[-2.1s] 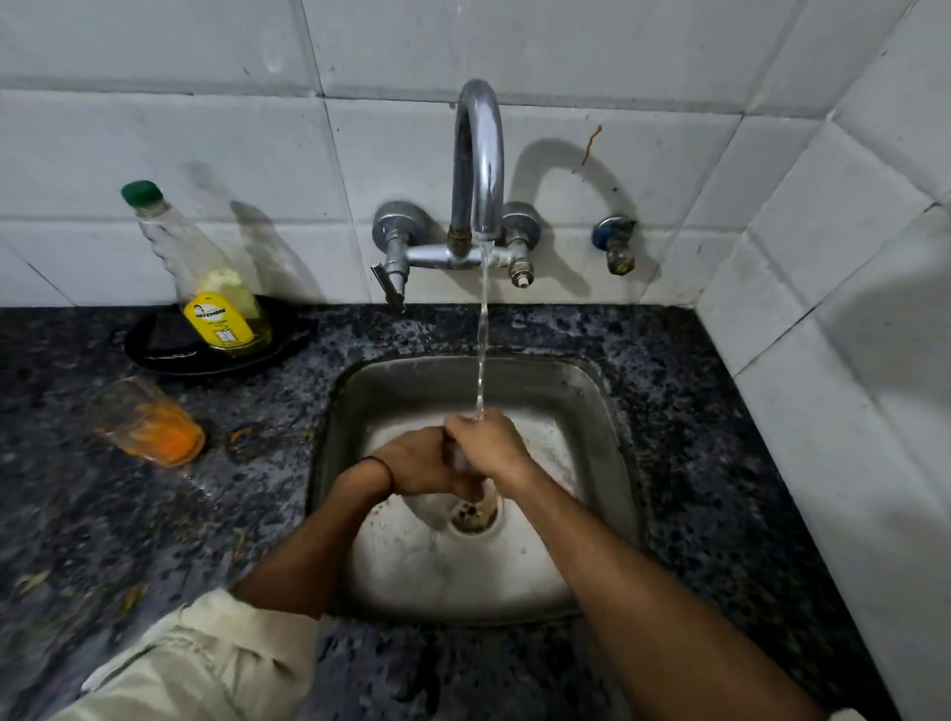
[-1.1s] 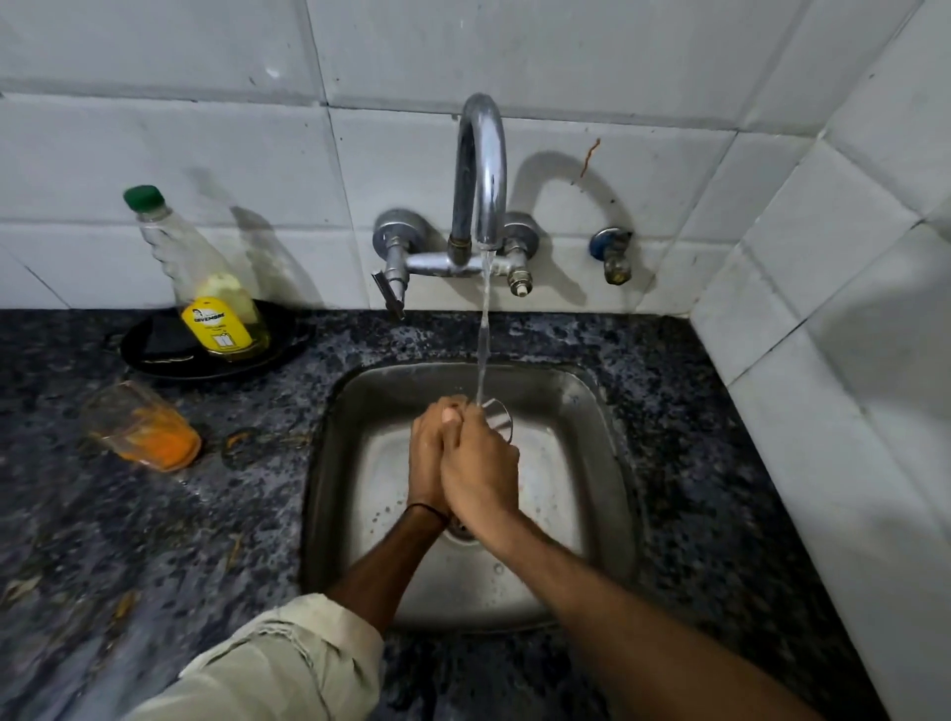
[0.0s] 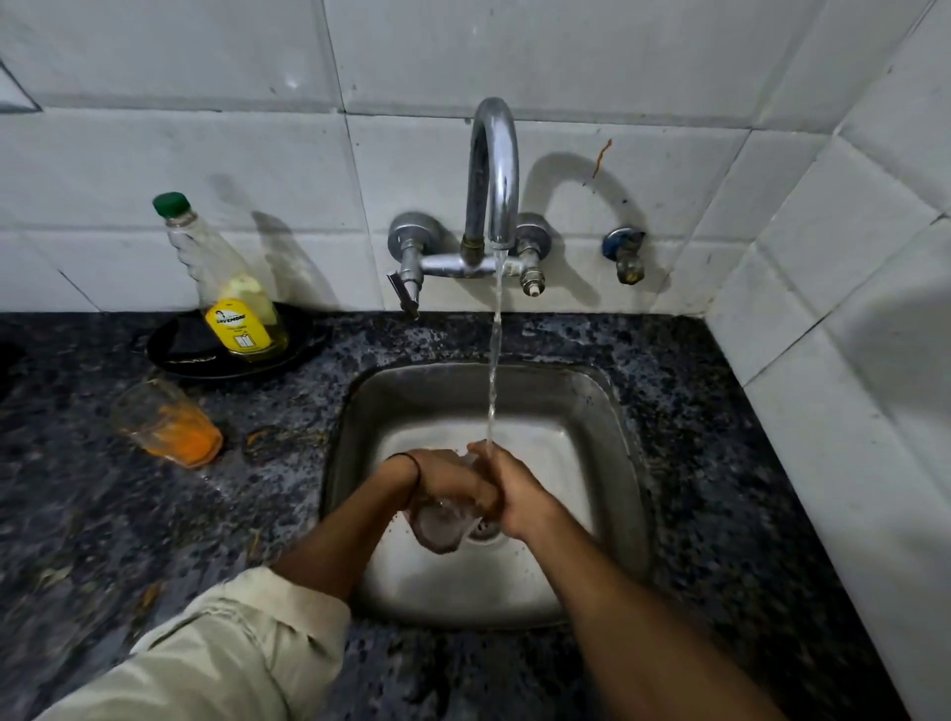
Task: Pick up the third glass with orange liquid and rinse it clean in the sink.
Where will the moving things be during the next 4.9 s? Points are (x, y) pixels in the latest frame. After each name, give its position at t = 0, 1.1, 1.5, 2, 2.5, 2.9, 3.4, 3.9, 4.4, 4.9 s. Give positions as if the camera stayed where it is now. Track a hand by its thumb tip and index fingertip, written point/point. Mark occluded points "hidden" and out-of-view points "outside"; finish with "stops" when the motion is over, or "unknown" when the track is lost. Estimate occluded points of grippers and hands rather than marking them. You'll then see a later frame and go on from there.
clear drinking glass: (449, 513) (475, 415) (459, 425) (470, 414) (495, 421) (453, 491) (472, 502) (471, 402) (470, 404) (489, 411)
left hand: (499, 506)/(487, 506) (489, 417)/(486, 400) (480, 459)/(473, 411) (478, 418)/(476, 398) (460, 400)/(478, 415) (502, 487)/(478, 494) (490, 497)/(497, 491) (485, 419)/(478, 391) (499, 422)/(486, 382) (510, 459)/(493, 375)
right hand: (464, 448)/(455, 465) (465, 424)/(473, 430) (465, 447)/(472, 438) (439, 434)/(443, 420) (445, 396)/(445, 440) (482, 431)/(467, 455) (450, 434)/(462, 471) (464, 426)/(459, 412) (460, 456)/(466, 425) (463, 413)/(501, 383)

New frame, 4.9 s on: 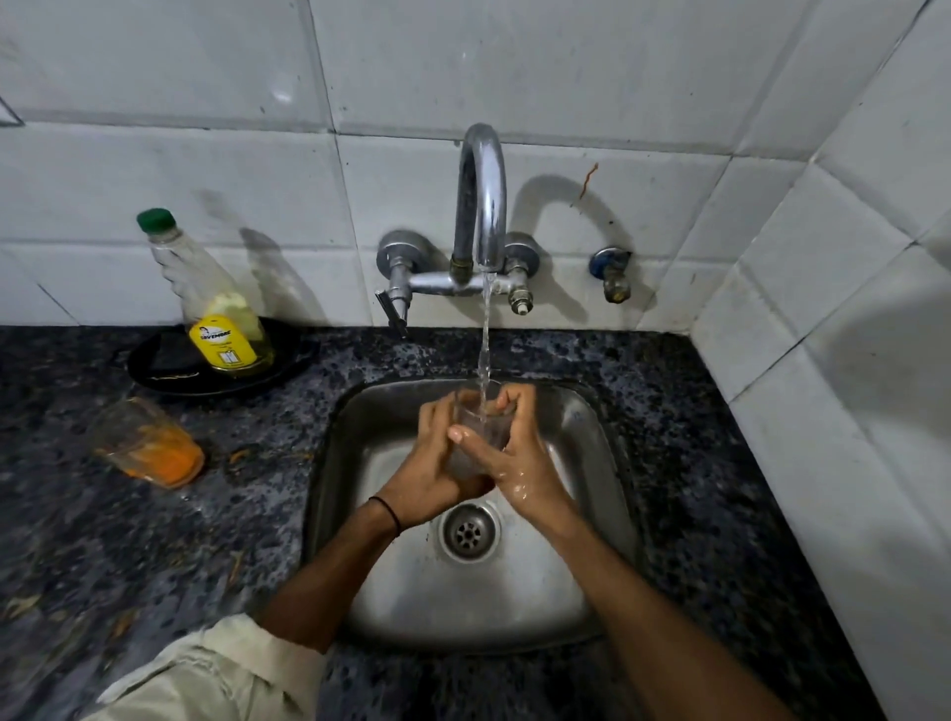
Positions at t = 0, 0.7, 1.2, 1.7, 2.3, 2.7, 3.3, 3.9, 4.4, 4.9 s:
clear drinking glass: (477, 431) (473, 426) (478, 440) (485, 457) (484, 459) (489, 448) (469, 501) (464, 432) (456, 428) (469, 390)
left hand: (498, 480)/(481, 395) (453, 474)/(469, 467) (479, 511)/(502, 477) (498, 522)/(512, 488) (475, 504)/(499, 486) (482, 474)/(511, 454) (461, 447)/(475, 466) (479, 466)/(485, 443) (479, 471)/(477, 428) (397, 326)/(392, 324)
right hand: (450, 434)/(488, 403) (463, 474)/(457, 408) (466, 495)/(459, 415) (476, 501)/(460, 430) (483, 503)/(469, 442) (481, 487)/(476, 428) (458, 428)/(442, 459) (441, 444)/(459, 449) (451, 437)/(467, 448) (463, 389)/(490, 413)

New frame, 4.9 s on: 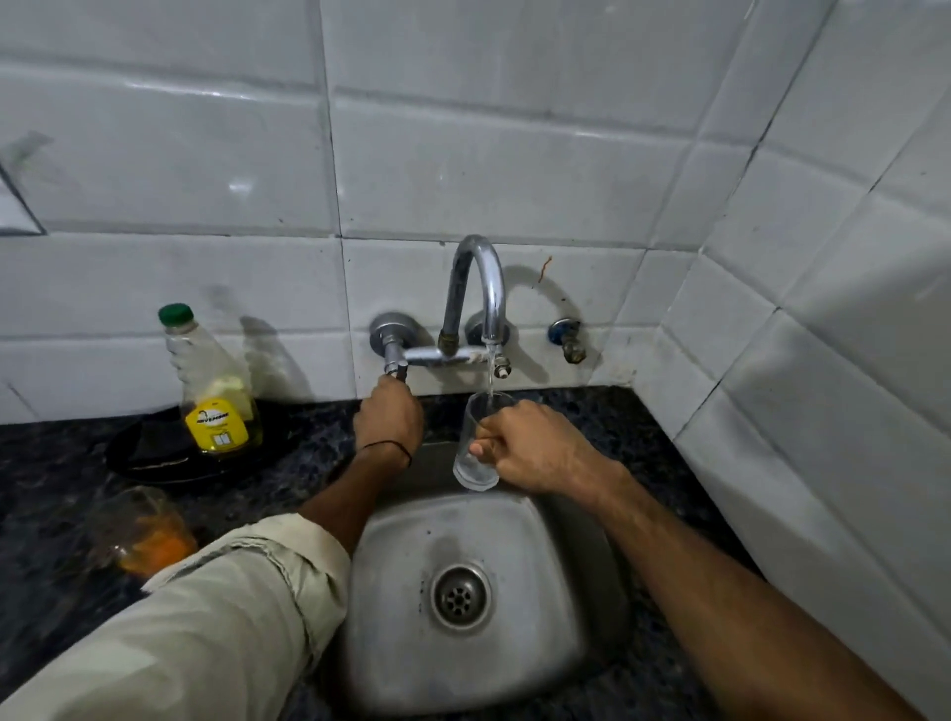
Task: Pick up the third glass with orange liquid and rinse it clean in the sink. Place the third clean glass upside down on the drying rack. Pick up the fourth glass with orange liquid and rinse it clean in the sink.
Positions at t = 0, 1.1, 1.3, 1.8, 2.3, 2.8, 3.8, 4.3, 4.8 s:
clear drinking glass: (481, 442) (458, 507) (453, 505) (261, 491) outside outside outside stops
clear drinking glass: (144, 535) (144, 535) (144, 535) (144, 535) (144, 535) (144, 535) (144, 535) (144, 535) (163, 532)
left hand: (399, 394)/(391, 393) (480, 512)/(465, 469) (474, 520)/(461, 474) (157, 601)/(156, 573) outside outside outside outside (103, 612)/(94, 555)
right hand: (475, 442)/(501, 460) (483, 540)/(466, 509) (432, 566)/(440, 500) (231, 560)/(255, 511) outside outside outside (67, 468)/(95, 449) (114, 552)/(146, 543)

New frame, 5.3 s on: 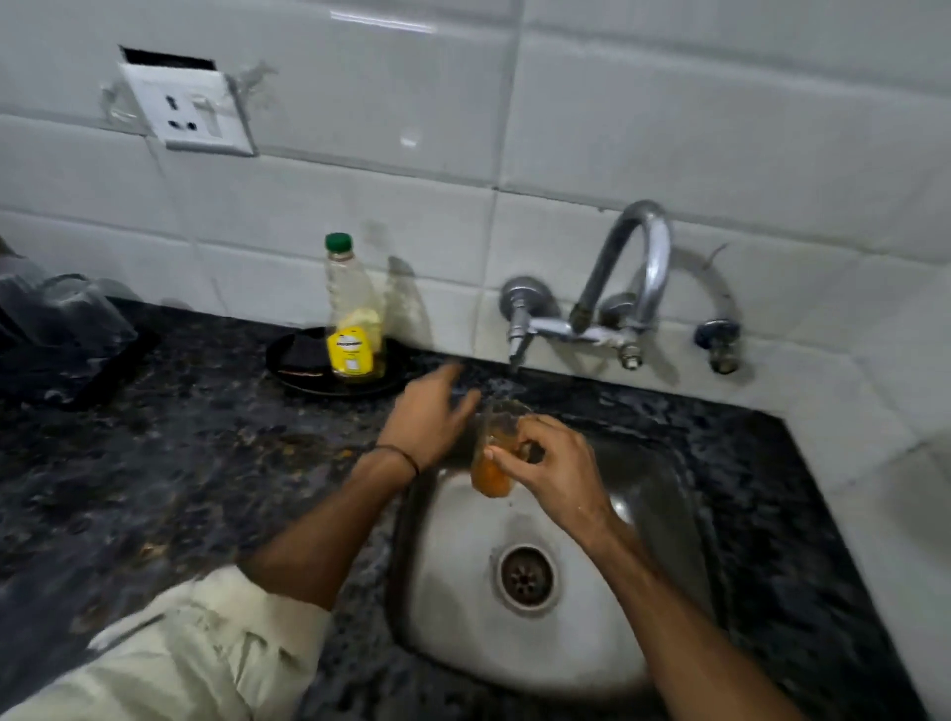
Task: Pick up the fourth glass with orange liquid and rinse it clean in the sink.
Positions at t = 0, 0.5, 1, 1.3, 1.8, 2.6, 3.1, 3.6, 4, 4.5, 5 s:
clear drinking glass: (498, 450) (572, 458) (562, 468) (572, 449) (579, 445) (530, 520) (561, 448) (587, 461) (588, 456) (565, 506) (557, 505)
left hand: (476, 392)/(461, 370) (532, 317)/(521, 356) (598, 503)/(589, 481) (600, 462)/(586, 448) (593, 451)/(592, 453) (565, 538)/(564, 497) (580, 482)/(574, 459) (571, 458)/(570, 459) (591, 461)/(588, 460) (612, 507)/(610, 491) (602, 521)/(606, 480)
right hand: (490, 453)/(508, 456) (571, 463)/(599, 473) (576, 453)/(581, 451) (569, 418)/(572, 446) (568, 415)/(565, 444) (552, 456)/(545, 485) (564, 467)/(553, 455) (567, 432)/(561, 445) (558, 438)/(565, 479) (575, 434)/(579, 477) (578, 440)/(577, 482)

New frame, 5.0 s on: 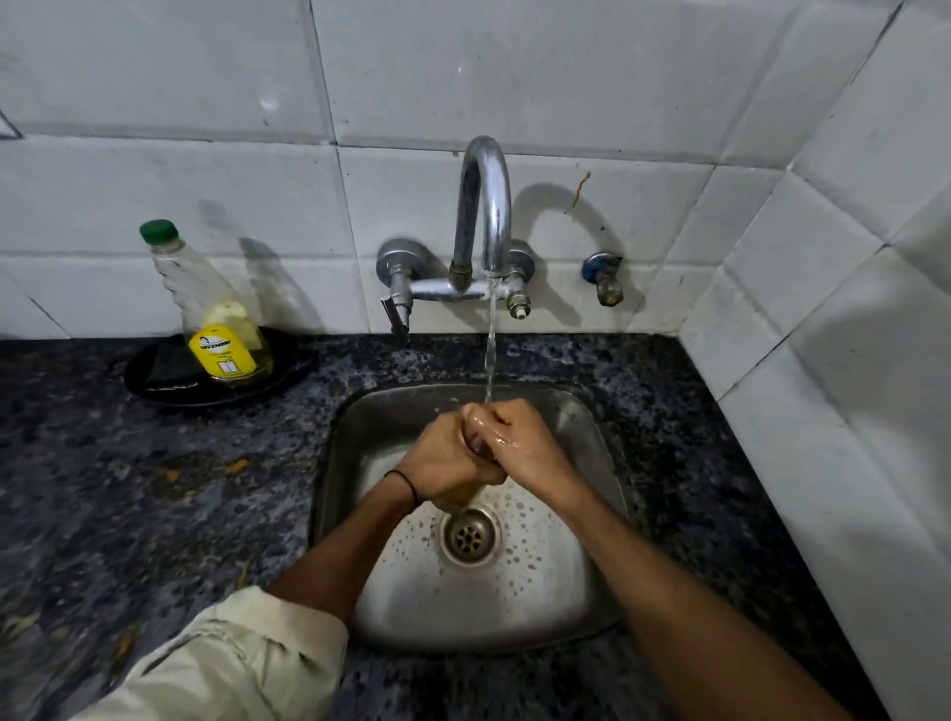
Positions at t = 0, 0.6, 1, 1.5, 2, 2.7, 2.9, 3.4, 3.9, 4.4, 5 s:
clear drinking glass: (465, 468) (462, 504) (464, 424) (501, 409) (499, 419) (473, 483) (455, 494) (461, 434) (493, 420) (482, 434) (484, 402)
left hand: (503, 476)/(503, 435) (489, 503)/(490, 488) (482, 445)/(481, 428) (472, 406)/(486, 412) (486, 422)/(489, 429) (469, 486)/(463, 451) (482, 490)/(480, 486) (481, 466)/(472, 431) (479, 423)/(481, 429) (505, 440)/(498, 434) (486, 422)/(488, 419)
right hand: (465, 402)/(472, 444) (460, 432)/(464, 468) (434, 416)/(448, 426) (458, 387)/(461, 411) (460, 391)/(460, 434) (455, 432)/(442, 446) (456, 428)/(450, 460) (478, 458)/(469, 448) (455, 402)/(455, 427) (460, 393)/(480, 436) (450, 389)/(459, 411)

